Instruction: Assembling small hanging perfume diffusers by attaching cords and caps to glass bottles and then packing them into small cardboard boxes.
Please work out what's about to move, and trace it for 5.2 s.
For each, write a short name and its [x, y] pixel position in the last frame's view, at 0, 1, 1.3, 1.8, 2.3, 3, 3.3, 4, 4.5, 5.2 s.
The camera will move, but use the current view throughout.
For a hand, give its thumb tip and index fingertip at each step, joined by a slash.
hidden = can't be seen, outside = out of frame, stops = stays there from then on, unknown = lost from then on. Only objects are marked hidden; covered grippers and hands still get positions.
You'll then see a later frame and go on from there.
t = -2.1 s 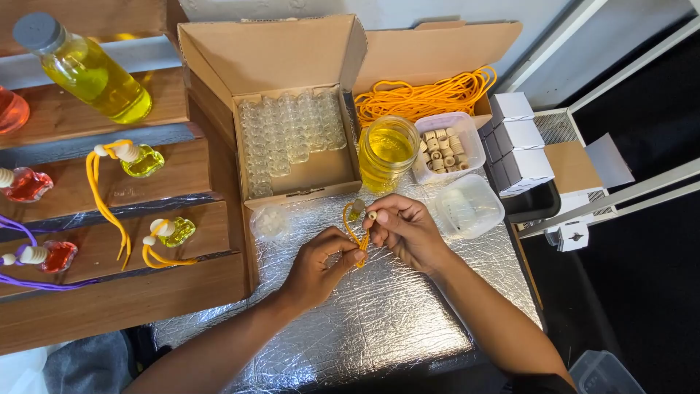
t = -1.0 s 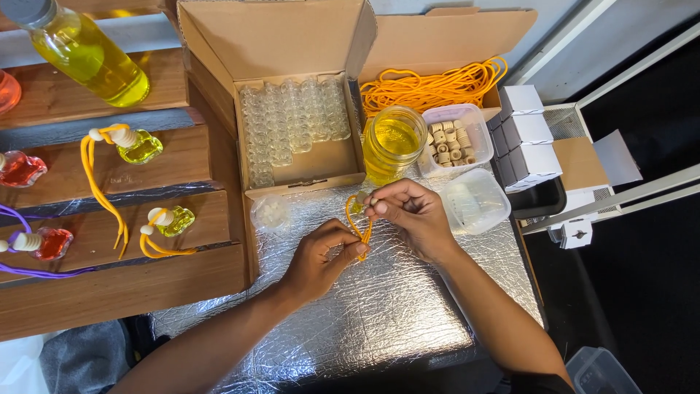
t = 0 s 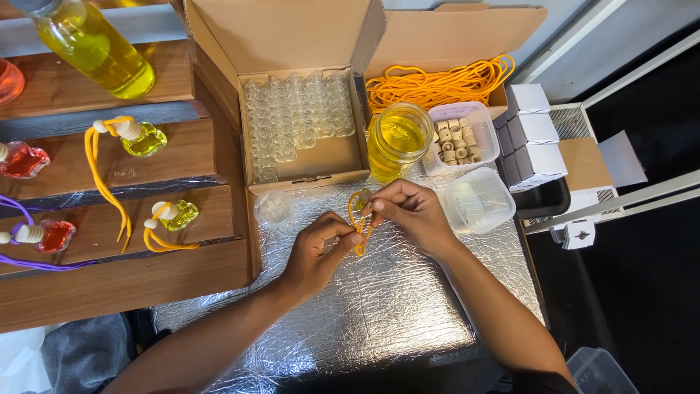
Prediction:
orange cord: [359, 228] [356, 229] [355, 229] [351, 226] [350, 214] [350, 208] [349, 208] [348, 209] [366, 221] [373, 209]
small wooden bead: [371, 205] [357, 226] [356, 225] hidden hidden hidden hidden hidden hidden hidden
left hand: [359, 235]/[358, 245] [357, 241]/[352, 252] [353, 239]/[352, 251] [353, 237]/[353, 248] [356, 239]/[353, 248] [357, 231]/[351, 225] [361, 231]/[360, 225] stops
right hand: [374, 203]/[369, 198] [362, 226]/[357, 217] [360, 227]/[355, 218] [359, 229]/[354, 216] [358, 232]/[357, 228] [359, 226]/[359, 226] [360, 226]/[358, 228] [361, 221]/[361, 224] [376, 208]/[376, 209] [399, 189]/[397, 190]

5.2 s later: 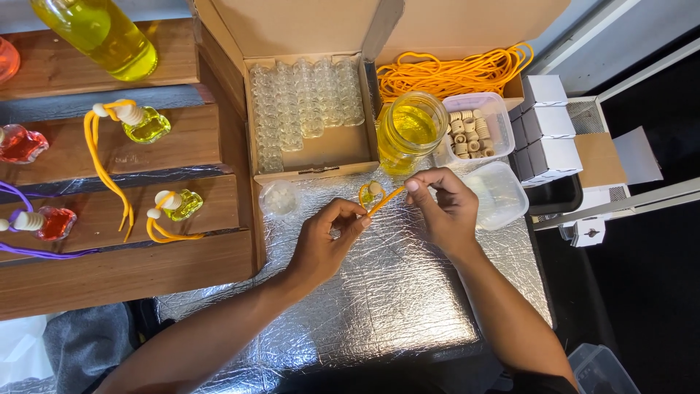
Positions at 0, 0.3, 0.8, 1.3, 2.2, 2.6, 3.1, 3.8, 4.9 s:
small yellow perfume bottle with wooden cap: [372, 193] [372, 193] [372, 193] [372, 193] [372, 193] [372, 193] [374, 200] [376, 196] [376, 208]
orange cord: [383, 202] [376, 215] [367, 222] [363, 230] [359, 246] [366, 250] [364, 259] [360, 254] [359, 261]
left hand: [368, 221]/[365, 215] [362, 218]/[364, 211] [367, 226]/[371, 217] [370, 221]/[351, 222] [365, 219]/[350, 216] [363, 216]/[349, 215] [361, 217]/[355, 210] [357, 219]/[353, 211] [363, 221]/[367, 223]
right hand: [410, 182]/[408, 183] [393, 207]/[395, 208] [367, 273]/[363, 269] [345, 278]/[355, 282] [349, 325]/[369, 313] [383, 335]/[382, 326] [372, 227]/[386, 201] [375, 202]/[370, 192] [380, 221]/[370, 211]

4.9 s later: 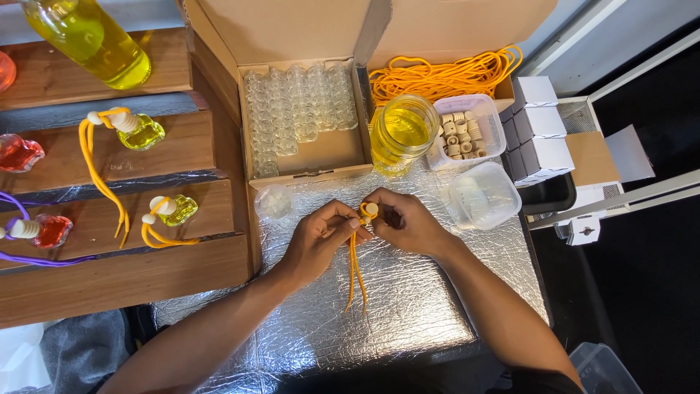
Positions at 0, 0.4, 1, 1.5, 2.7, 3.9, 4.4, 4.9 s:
orange cord: [354, 263] [347, 252] [348, 259] [327, 270] [322, 280] [325, 277] [322, 282] [323, 284]
left hand: [358, 223]/[362, 225] [356, 222]/[360, 226] [361, 228]/[365, 237] [353, 222]/[356, 228] [359, 230]/[365, 230] [353, 221]/[354, 236] [348, 225]/[347, 239] [357, 232]/[344, 249]

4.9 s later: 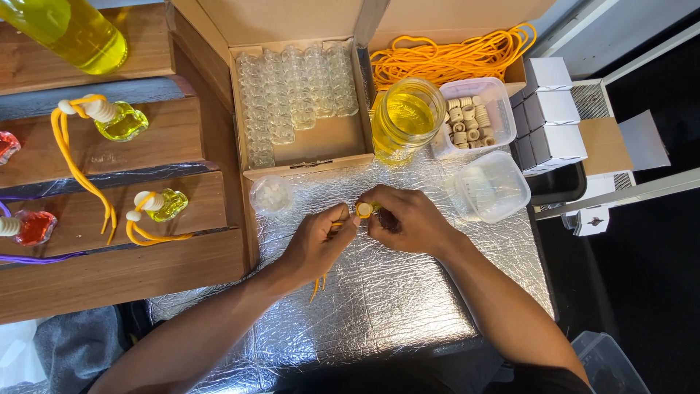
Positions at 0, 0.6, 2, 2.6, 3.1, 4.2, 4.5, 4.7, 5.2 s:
left hand: [358, 225]/[344, 243] [353, 217]/[357, 229] [359, 222]/[360, 229] [352, 217]/[352, 224] [355, 219]/[357, 223] [354, 223]/[360, 220] [357, 223]/[364, 220] [357, 220]/[364, 219] [352, 213]/[358, 225]
right hand: [368, 214]/[361, 204] [369, 214]/[361, 204] [373, 213]/[364, 200] [372, 213]/[363, 201] [373, 211]/[363, 199] [367, 211]/[360, 203] [371, 210]/[360, 198] [372, 209]/[363, 200] [366, 203]/[356, 186]

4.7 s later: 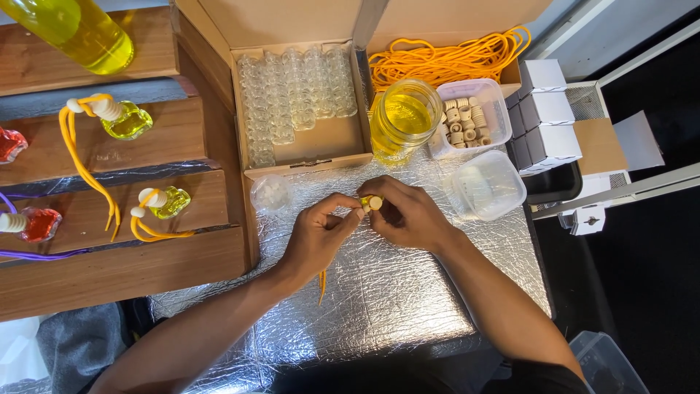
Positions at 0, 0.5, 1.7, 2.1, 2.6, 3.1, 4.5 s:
small yellow perfume bottle with wooden cap: [373, 204] [364, 193] [364, 181] [359, 174] [353, 173] stops
orange cord: [323, 278] [330, 270] [323, 184] [304, 187] stops
left hand: [357, 218]/[363, 217] [351, 211]/[357, 223] [355, 225]/[351, 212] [359, 231]/[358, 212] [359, 232]/[356, 210] [374, 263]/[389, 250] [526, 303]/[557, 291]
right hand: [371, 207]/[362, 198] [365, 201]/[356, 184] [365, 193]/[363, 175] [366, 188]/[361, 169] [371, 185]/[362, 176] outside [646, 220]/[654, 220]

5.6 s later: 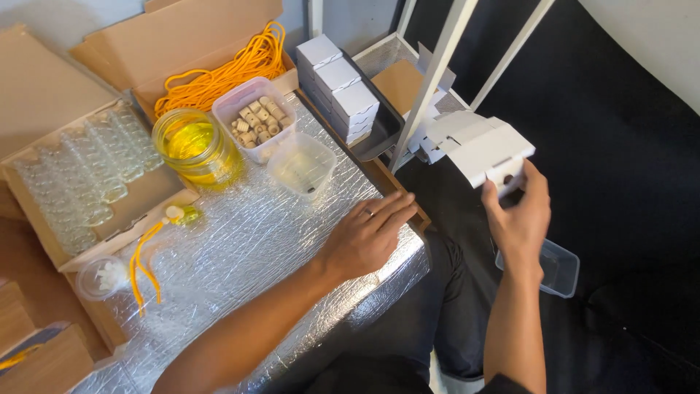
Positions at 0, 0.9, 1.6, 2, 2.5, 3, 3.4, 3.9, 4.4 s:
small foldable cardboard box: [483, 149] [267, 293] [233, 290] [224, 284] [228, 284] stops
left hand: [396, 226]/[420, 207] [220, 309]/[223, 293] [190, 307]/[184, 301] [194, 310]/[186, 291] [184, 312]/[193, 312] [188, 302]/[191, 305] [202, 305]/[188, 290] [204, 307]/[183, 268] [200, 304]/[182, 266]
right hand: [490, 180]/[524, 163] [284, 282]/[279, 273] [221, 319]/[218, 250] [231, 303]/[216, 269] [220, 294]/[223, 271] [229, 294]/[219, 262] [228, 292]/[222, 264] [233, 290]/[199, 253] [232, 287]/[206, 249]

